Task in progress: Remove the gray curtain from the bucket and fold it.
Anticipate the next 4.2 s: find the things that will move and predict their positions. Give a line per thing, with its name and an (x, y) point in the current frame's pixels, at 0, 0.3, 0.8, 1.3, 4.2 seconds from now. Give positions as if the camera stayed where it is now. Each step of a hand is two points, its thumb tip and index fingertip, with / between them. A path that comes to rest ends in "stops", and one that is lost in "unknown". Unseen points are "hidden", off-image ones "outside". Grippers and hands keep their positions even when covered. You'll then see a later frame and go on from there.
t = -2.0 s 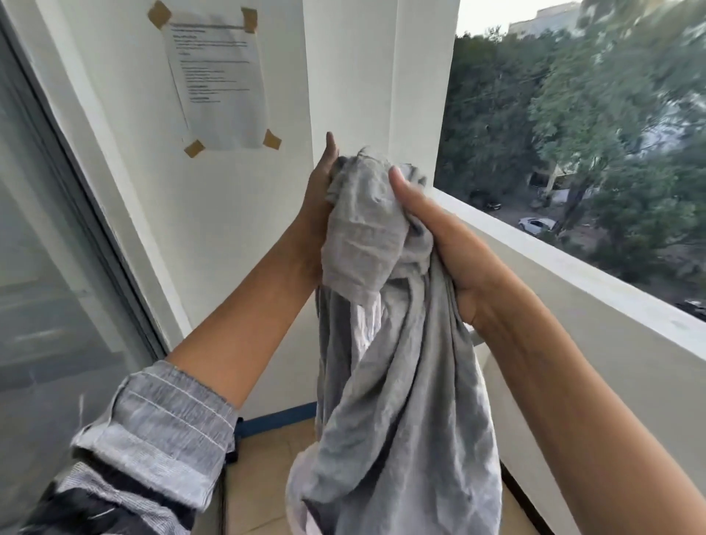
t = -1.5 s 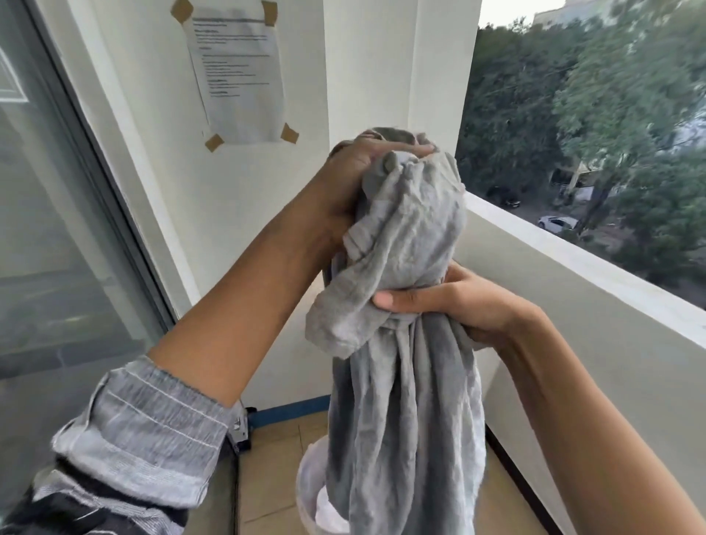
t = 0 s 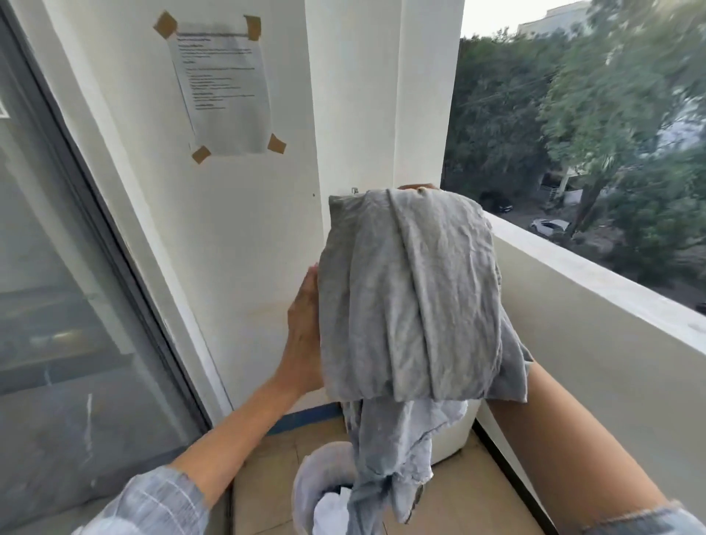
gray curtain: hidden hidden (363, 340) (376, 343) (352, 360)

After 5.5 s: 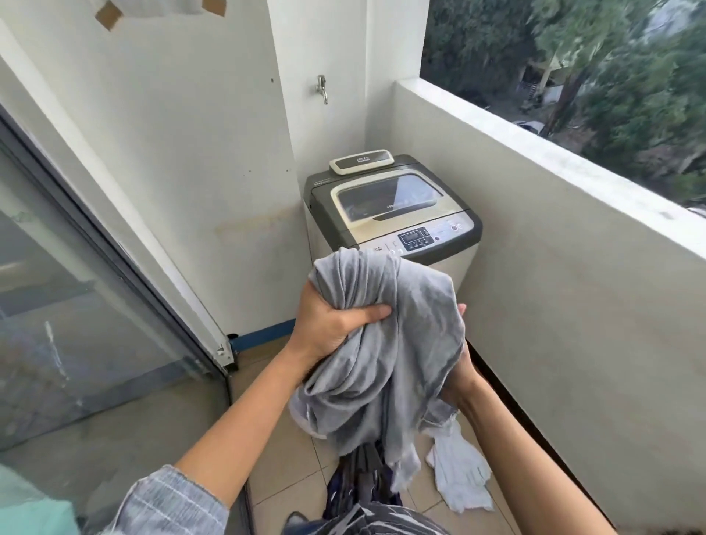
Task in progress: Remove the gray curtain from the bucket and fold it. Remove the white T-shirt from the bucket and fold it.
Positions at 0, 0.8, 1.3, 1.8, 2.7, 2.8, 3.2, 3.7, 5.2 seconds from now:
gray curtain: (381, 347) (376, 408) (360, 491) (363, 457) (370, 466) (370, 466) (362, 464) (367, 469) (367, 469)
white T-shirt: (324, 408) (324, 408) (324, 408) (324, 408) (324, 408) (324, 408) (324, 408) (328, 407) (344, 393)
left hand: (385, 308)/(364, 279) (380, 403)/(348, 371) (381, 461)/(345, 449) (376, 452)/(345, 437) (358, 500)/(355, 476) (358, 502)/(355, 477) (357, 471)/(356, 460) (344, 453)/(346, 448) (330, 365)/(318, 360)
right hand: (434, 301)/(399, 315) (384, 406)/(381, 401) (386, 497)/(369, 504) (379, 473)/(378, 482) (359, 497)/(364, 471) (359, 497)/(365, 471) (362, 436)/(367, 442) (317, 422)/(319, 413) (334, 354)/(337, 355)

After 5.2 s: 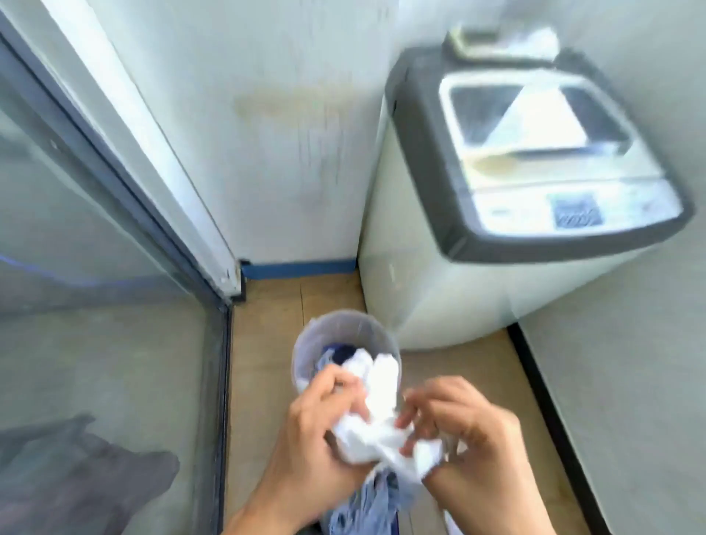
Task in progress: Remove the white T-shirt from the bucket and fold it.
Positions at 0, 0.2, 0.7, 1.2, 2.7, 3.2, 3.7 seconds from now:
white T-shirt: (377, 419) (432, 479) outside outside outside hidden outside
left hand: (388, 437)/(366, 423) (514, 514)/(414, 500) unknown
right hand: (408, 433)/(419, 451) (534, 506)/(560, 525) unknown

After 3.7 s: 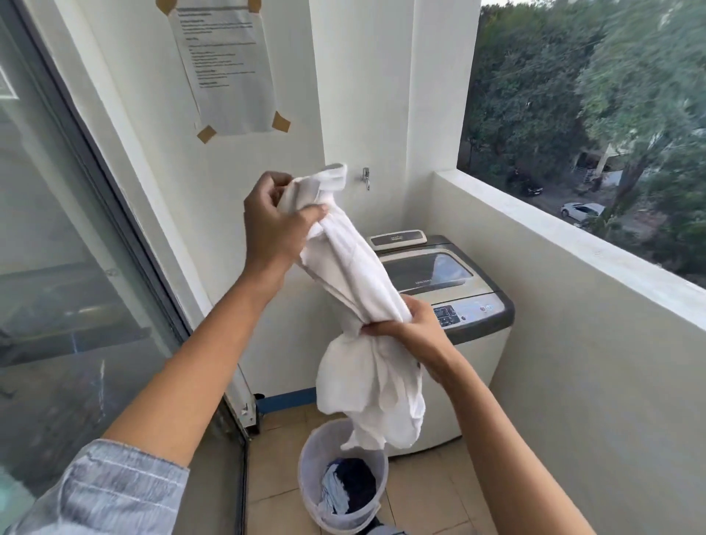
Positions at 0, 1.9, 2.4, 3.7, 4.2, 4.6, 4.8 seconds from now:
white T-shirt: (362, 309) (390, 331) (409, 336) (431, 515) outside outside outside
left hand: (324, 208)/(301, 192) (393, 300)/(413, 289) (419, 308)/(433, 316) (427, 485)/(422, 502) outside outside outside
right hand: (366, 331)/(373, 314) (406, 349)/(394, 346) (478, 302)/(433, 317) (426, 518)/(433, 497) outside outside outside

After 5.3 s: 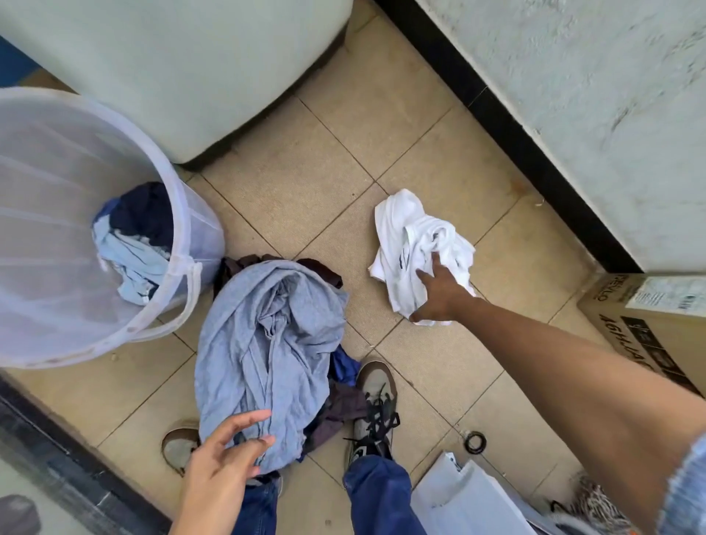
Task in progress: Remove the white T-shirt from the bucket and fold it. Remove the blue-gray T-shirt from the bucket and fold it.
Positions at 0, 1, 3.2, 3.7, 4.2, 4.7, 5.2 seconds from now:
left hand: (269, 444)/(272, 420) (42, 359)/(53, 338) unknown
right hand: (407, 321)/(421, 265) (146, 290)/(140, 275) unknown

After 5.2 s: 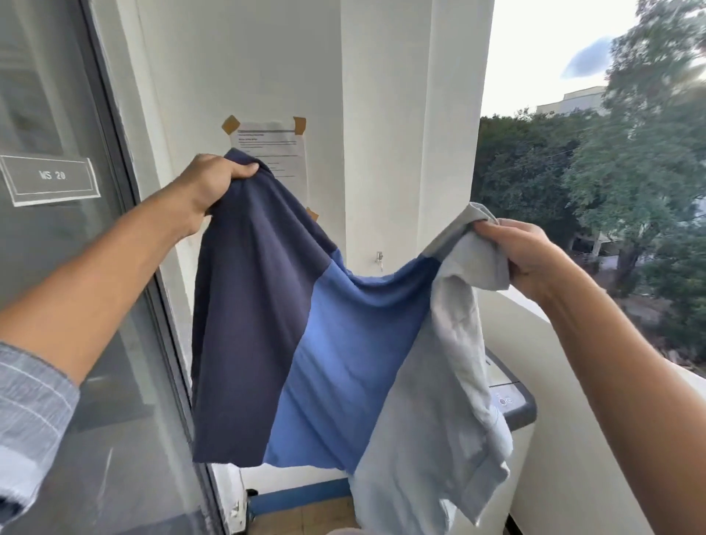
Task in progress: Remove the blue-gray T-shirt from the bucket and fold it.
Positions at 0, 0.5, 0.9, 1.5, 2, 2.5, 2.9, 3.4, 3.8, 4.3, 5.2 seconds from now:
blue-gray color-block T-shirt: (347, 359) (402, 313) (370, 345) (338, 320) (381, 439) outside outside outside outside outside outside
left hand: (261, 169)/(259, 174) (373, 161)/(397, 167) (365, 144)/(378, 164) (270, 190)/(291, 188) (332, 447)/(319, 456) outside outside outside outside outside outside
right hand: (472, 228)/(470, 233) (430, 120)/(410, 115) (382, 246)/(430, 211) (342, 351)/(349, 357) (406, 404)/(389, 391) (411, 520)/(408, 510) outside outside outside outside outside

